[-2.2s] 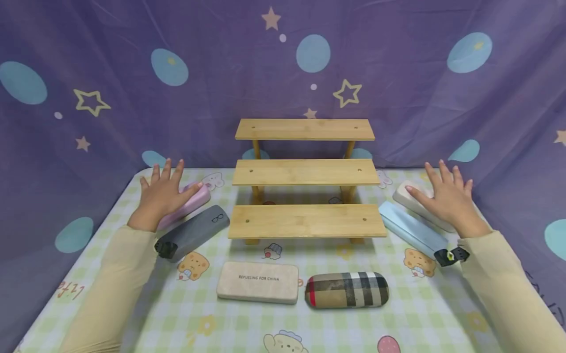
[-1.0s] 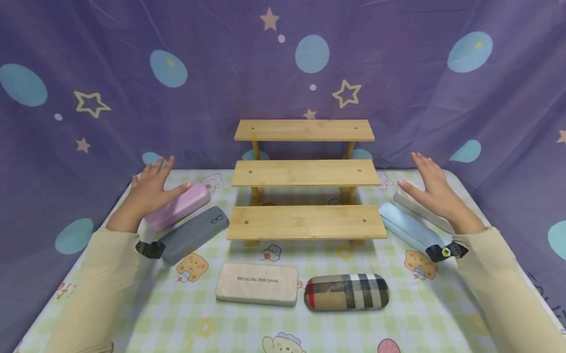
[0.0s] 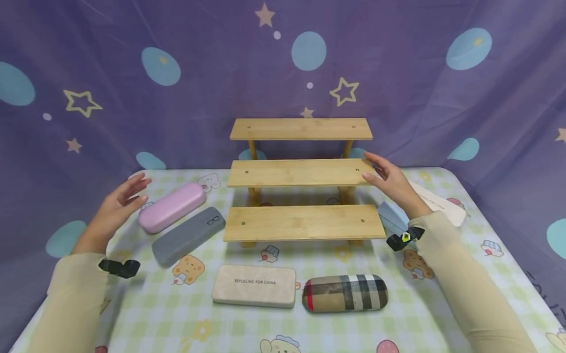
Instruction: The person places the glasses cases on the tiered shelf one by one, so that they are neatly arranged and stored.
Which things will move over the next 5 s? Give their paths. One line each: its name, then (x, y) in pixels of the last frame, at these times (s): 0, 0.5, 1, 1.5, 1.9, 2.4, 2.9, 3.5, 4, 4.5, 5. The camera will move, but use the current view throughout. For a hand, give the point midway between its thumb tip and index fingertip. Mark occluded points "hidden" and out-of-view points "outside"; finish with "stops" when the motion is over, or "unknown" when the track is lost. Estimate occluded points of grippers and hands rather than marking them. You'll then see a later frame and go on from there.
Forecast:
pink glasses case: (172, 208) (172, 208) (172, 208) (174, 206) (173, 205) (170, 205) (168, 188) (197, 154) (239, 139) (281, 124) (315, 121)
left hand: (140, 185) (140, 195) (149, 206) (152, 211) (153, 211) (148, 211) (144, 195) (170, 159) (214, 140) (256, 125) (289, 120)

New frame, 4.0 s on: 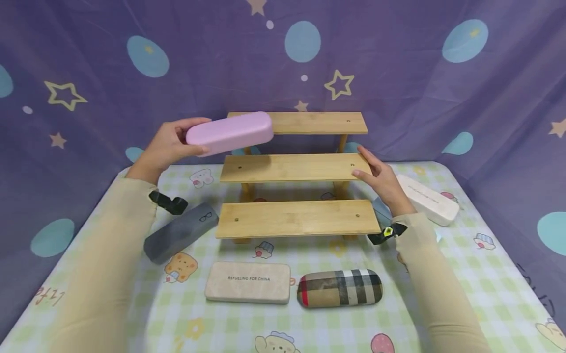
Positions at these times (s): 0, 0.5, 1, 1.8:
pink glasses case: (230, 133) (274, 118) (309, 115) (330, 116)
left hand: (206, 135) (249, 120) (283, 115) (306, 112)

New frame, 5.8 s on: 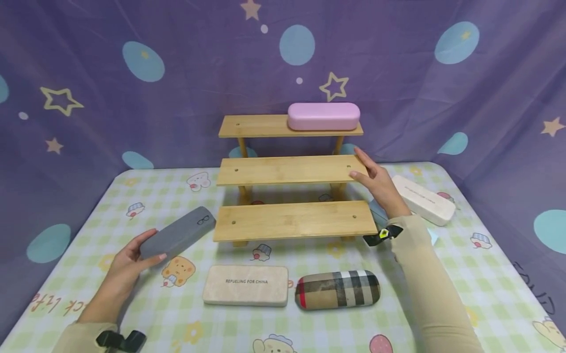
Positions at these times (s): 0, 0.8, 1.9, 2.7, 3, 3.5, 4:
gray glasses case: (177, 236) (176, 236) (171, 179) (211, 131) (224, 122) (241, 118) (247, 120)
left hand: (155, 240) (156, 241) (142, 186) (183, 134) (198, 124) (216, 118) (223, 118)

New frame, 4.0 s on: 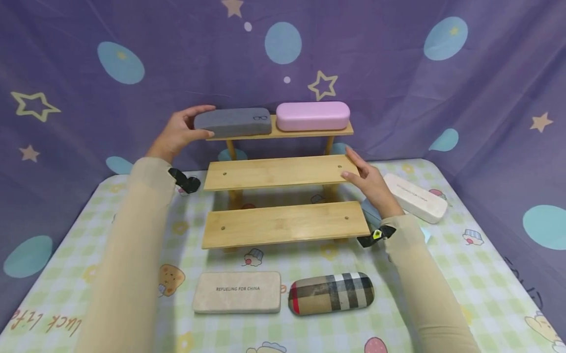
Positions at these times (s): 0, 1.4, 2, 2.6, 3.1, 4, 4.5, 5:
beige glasses case with lettering: (237, 292) (237, 292) (237, 292) (237, 292) (237, 293) (234, 298) (227, 297) (214, 273)
left hand: (208, 120) (179, 126) (194, 223) (213, 279) (209, 287) (207, 294) (198, 291) (182, 270)

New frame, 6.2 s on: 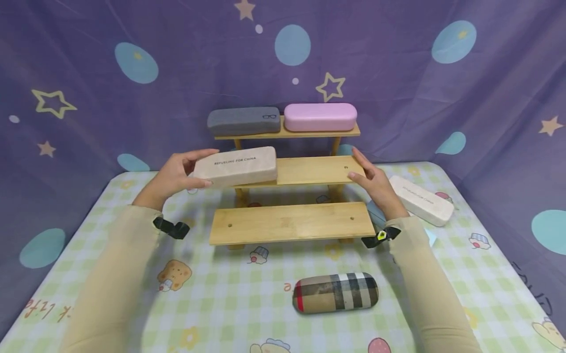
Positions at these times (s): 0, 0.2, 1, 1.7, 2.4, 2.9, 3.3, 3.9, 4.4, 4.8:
plaid glasses case: (335, 293) (335, 293) (335, 293) (335, 293) (335, 293) (335, 293) (335, 293) (336, 292) (335, 293) (331, 282)
left hand: (208, 167) (213, 164) (218, 165) (207, 163) (258, 233) (300, 278) (309, 287) (315, 295) (314, 293) (306, 280)

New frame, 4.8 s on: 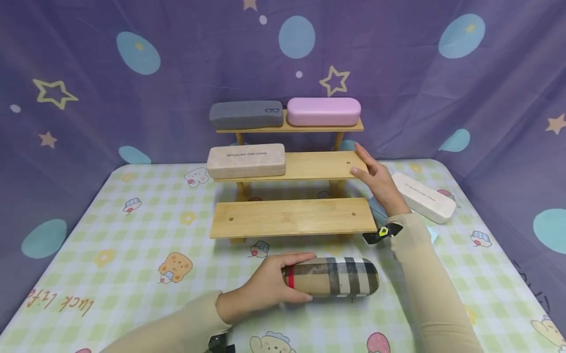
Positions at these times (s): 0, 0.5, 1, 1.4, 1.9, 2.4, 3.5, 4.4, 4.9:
plaid glasses case: (332, 277) (323, 215) (325, 156) (328, 146) (323, 148) (324, 151) (329, 158) stops
left hand: (307, 275) (295, 216) (300, 157) (303, 145) (302, 145) (306, 146) (310, 154) (272, 144) (224, 176)
right hand: (347, 156) (347, 156) (346, 163) (346, 160) (349, 158) (349, 157) (347, 157) (346, 157) (362, 166)

